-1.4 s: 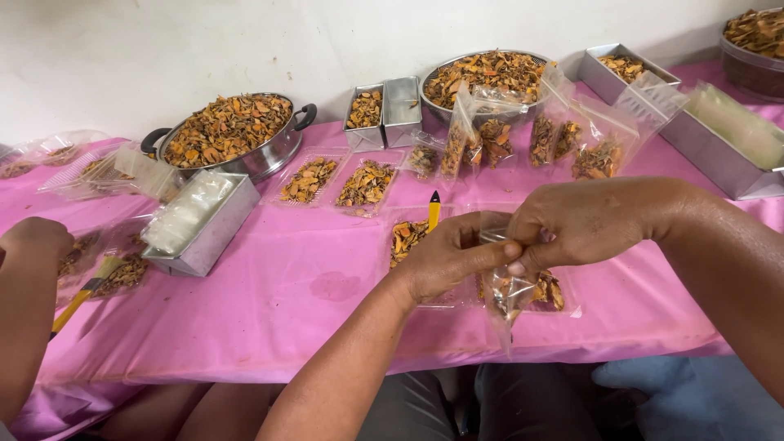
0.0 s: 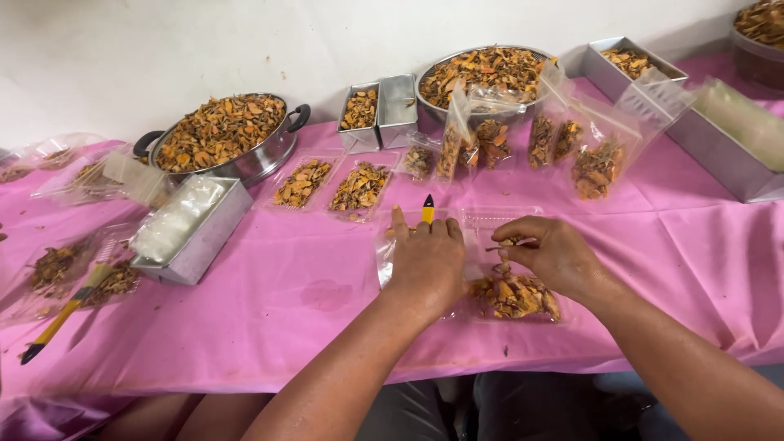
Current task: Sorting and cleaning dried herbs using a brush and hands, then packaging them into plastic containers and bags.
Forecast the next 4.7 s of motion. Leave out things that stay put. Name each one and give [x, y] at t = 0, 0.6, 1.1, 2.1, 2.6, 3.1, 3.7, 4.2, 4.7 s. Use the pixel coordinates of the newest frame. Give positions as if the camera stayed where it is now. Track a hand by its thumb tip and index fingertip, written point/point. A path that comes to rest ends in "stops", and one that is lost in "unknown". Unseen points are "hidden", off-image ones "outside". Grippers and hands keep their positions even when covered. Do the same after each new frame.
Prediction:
small clear zip bag: [423, 255] [473, 252] [467, 239] [460, 228] [485, 225] [486, 233] [472, 244] [457, 241] [437, 259]
left hand: [467, 289]/[450, 226] [511, 270]/[478, 213] [497, 263]/[468, 194] [457, 204]/[471, 183] [452, 227]/[446, 198] [461, 227]/[464, 216] [453, 227]/[455, 215] [509, 266]/[429, 193] [458, 276]/[418, 202]
right hand: [504, 258]/[491, 241] [505, 238]/[490, 228] [506, 196]/[495, 194] [473, 291]/[491, 213] [515, 248]/[506, 210] [508, 233]/[501, 219] [507, 229]/[494, 214] [492, 237]/[485, 221] [530, 301]/[508, 259]

